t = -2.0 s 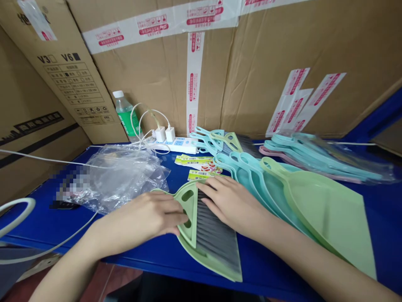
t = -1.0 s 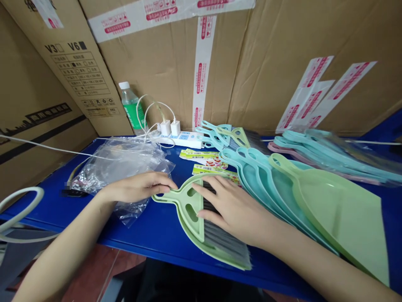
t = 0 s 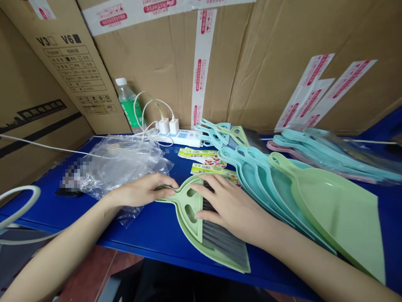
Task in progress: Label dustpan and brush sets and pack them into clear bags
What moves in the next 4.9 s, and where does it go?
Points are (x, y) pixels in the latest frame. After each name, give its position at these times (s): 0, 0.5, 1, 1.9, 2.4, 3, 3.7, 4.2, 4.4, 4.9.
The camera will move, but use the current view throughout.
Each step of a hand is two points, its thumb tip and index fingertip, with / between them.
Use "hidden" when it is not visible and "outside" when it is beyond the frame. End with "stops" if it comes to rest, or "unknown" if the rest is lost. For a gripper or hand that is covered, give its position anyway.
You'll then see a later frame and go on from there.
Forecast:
green dustpan and brush set: (202, 216) (203, 217) (204, 216) (203, 220) (201, 227) (200, 224) (201, 223) (200, 221) (202, 212) (200, 203)
yellow-green label card: (212, 169) (212, 169) (212, 169) (212, 169) (212, 169) (212, 169) (210, 169) (219, 169) (220, 168) (218, 197)
left hand: (176, 193)/(180, 194) (175, 192)/(179, 196) (176, 194)/(179, 196) (174, 196)/(176, 201) (172, 202)/(172, 208) (171, 202)/(169, 207) (171, 204)/(171, 209) (171, 195)/(172, 200) (172, 192)/(173, 194) (173, 187)/(174, 187)
right hand: (192, 213)/(189, 190) (207, 204)/(199, 189) (219, 203)/(215, 197) (229, 185)/(230, 200) (217, 208)/(214, 202) (239, 189)/(226, 200) (222, 169)/(211, 169) (230, 157)/(217, 152) (223, 165)/(216, 139) (218, 187)/(204, 189)

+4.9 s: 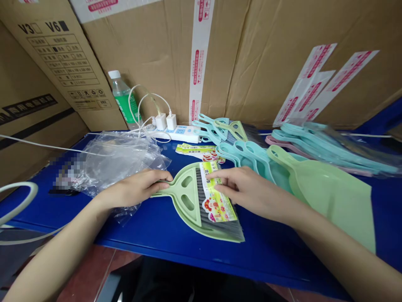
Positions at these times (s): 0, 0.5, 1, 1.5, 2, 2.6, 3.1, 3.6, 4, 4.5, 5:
yellow-green label card: (216, 194) (214, 195) (213, 197) (213, 198) (214, 202) (215, 200) (212, 201) stops
clear plastic bag: hidden hidden hidden hidden hidden hidden hidden hidden hidden (123, 158) (121, 168)
left hand: (170, 185)/(171, 184) (169, 184)/(171, 187) (170, 182)/(171, 187) (169, 182)/(170, 187) (169, 182)/(171, 188) (169, 182)/(171, 186) (166, 179)/(170, 185) (165, 178)/(169, 186) (166, 177)/(168, 185) (156, 162)/(154, 170) (141, 157)/(142, 157)
right hand: (216, 184)/(202, 185) (211, 191)/(203, 179) (206, 220)/(199, 176) (206, 223)/(199, 178) (208, 223)/(199, 181) (207, 211)/(199, 179) (205, 209)/(198, 180) (205, 209)/(199, 178) (211, 186)/(204, 178) (227, 171)/(229, 186) (222, 176)/(231, 189)

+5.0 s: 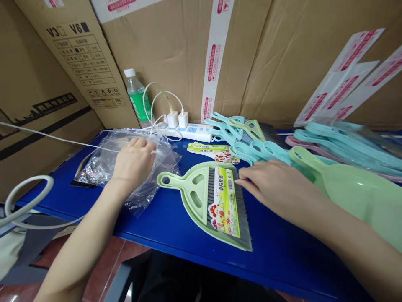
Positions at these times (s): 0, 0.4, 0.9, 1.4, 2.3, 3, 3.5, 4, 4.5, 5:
green dustpan and brush set: (208, 200) (208, 200) (208, 200) (208, 200) (208, 200) (208, 200) (208, 200) (208, 200) (202, 196) (199, 189)
yellow-green label card: (224, 202) (224, 202) (224, 202) (224, 202) (224, 202) (224, 202) (224, 202) (224, 202) (218, 198) (216, 192)
clear plastic bag: (135, 164) (134, 160) (140, 159) (153, 157) (148, 162) (140, 165) (135, 162) (140, 156) stops
left hand: (154, 154)/(154, 153) (147, 159)/(151, 135) (156, 154)/(165, 148) (179, 177)/(190, 190) (184, 175)/(185, 174) (134, 161)/(143, 166) (124, 167)/(131, 180) (164, 173)/(168, 162) (173, 185)/(188, 166) (168, 181)/(183, 163)
right hand: (238, 176)/(247, 190) (239, 172)/(242, 185) (241, 172)/(237, 179) (227, 174)/(215, 166) (217, 185)/(193, 176) (226, 189)/(215, 172) (227, 190)/(219, 174) (233, 185)/(223, 179) (231, 177)/(225, 159) (214, 182)/(234, 149)

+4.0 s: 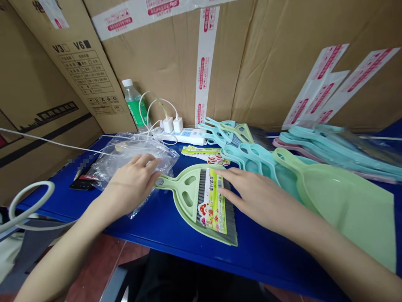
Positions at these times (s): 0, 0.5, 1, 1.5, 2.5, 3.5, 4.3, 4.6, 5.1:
green dustpan and brush set: (199, 200) (194, 196) (191, 190) (190, 190) (198, 184) (193, 181) (189, 190) (190, 185) (193, 181)
yellow-green label card: (213, 201) (208, 197) (205, 191) (203, 192) (211, 185) (206, 184) (200, 190) (203, 187) (205, 182)
clear plastic bag: (135, 159) (134, 157) (134, 157) (134, 157) (139, 164) (141, 170) (157, 176) (160, 179) (157, 181)
left hand: (158, 175)/(162, 164) (166, 186)/(181, 168) (162, 182)/(176, 166) (161, 181)/(177, 166) (158, 168)/(152, 167) (160, 163)/(158, 168) (180, 179)/(184, 176) (140, 154)/(145, 156) (147, 162)/(150, 160)
right hand: (221, 185)/(213, 180) (218, 177)/(214, 161) (202, 182)/(224, 151) (200, 187)/(195, 163) (209, 177)/(209, 157) (205, 177)/(205, 158) (198, 186)/(193, 171) (201, 183)/(197, 167) (204, 177)/(201, 162)

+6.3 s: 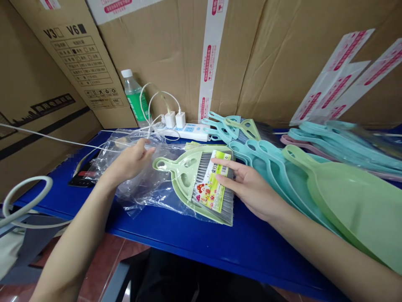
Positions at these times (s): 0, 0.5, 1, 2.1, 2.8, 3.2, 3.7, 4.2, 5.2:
green dustpan and brush set: (197, 180) (197, 180) (200, 180) (199, 179) (192, 172) (193, 175) (190, 179) (195, 193) (193, 190)
yellow-green label card: (212, 182) (212, 183) (213, 180) (215, 185) (210, 177) (209, 180) (206, 185) (211, 200) (205, 199)
clear plastic bag: (162, 179) (164, 180) (173, 180) (182, 179) (183, 175) (187, 178) (201, 184) (208, 202) (201, 201)
left hand: (153, 149)/(152, 146) (159, 149)/(161, 143) (164, 149)/(170, 148) (165, 165)/(171, 158) (155, 159)/(163, 150) (157, 160)/(162, 151) (159, 163)/(165, 156) (165, 169)/(170, 167) (160, 158)/(165, 162)
right hand: (212, 175)/(208, 160) (212, 175)/(205, 159) (214, 169)/(209, 153) (217, 168)/(216, 158) (225, 161)/(219, 149) (219, 165)/(222, 145) (243, 174)/(222, 160) (248, 184)/(230, 184) (228, 170)/(222, 179)

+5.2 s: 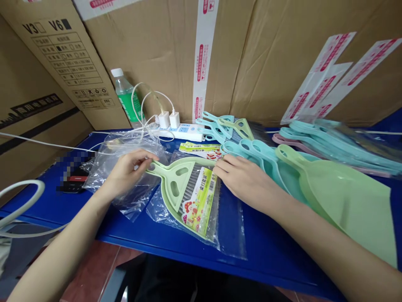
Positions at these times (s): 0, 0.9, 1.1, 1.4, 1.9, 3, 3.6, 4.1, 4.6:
green dustpan and brush set: (188, 193) (188, 187) (188, 181) (189, 179) (190, 174) (192, 173) (192, 173) (192, 173) (195, 170)
yellow-green label card: (199, 202) (194, 203) (192, 197) (191, 195) (188, 189) (195, 183) stops
clear plastic bag: (196, 203) (193, 205) (193, 199) (193, 195) (192, 189) (193, 186) (193, 186) (195, 186) (196, 184)
left hand: (153, 161)/(159, 164) (163, 146)/(173, 150) (169, 143)/(177, 146) (172, 142)/(180, 145) (181, 139)/(191, 141) (193, 203)/(194, 194) (196, 196)/(190, 203) (190, 200)/(195, 199) (184, 197)/(191, 196)
right hand: (222, 171)/(216, 179) (226, 184)/(215, 189) (223, 188)/(215, 192) (225, 187)/(216, 194) (221, 189)/(216, 198) (214, 196)/(205, 203) (214, 191)/(215, 207) (218, 197)/(212, 206) (217, 195)/(201, 203)

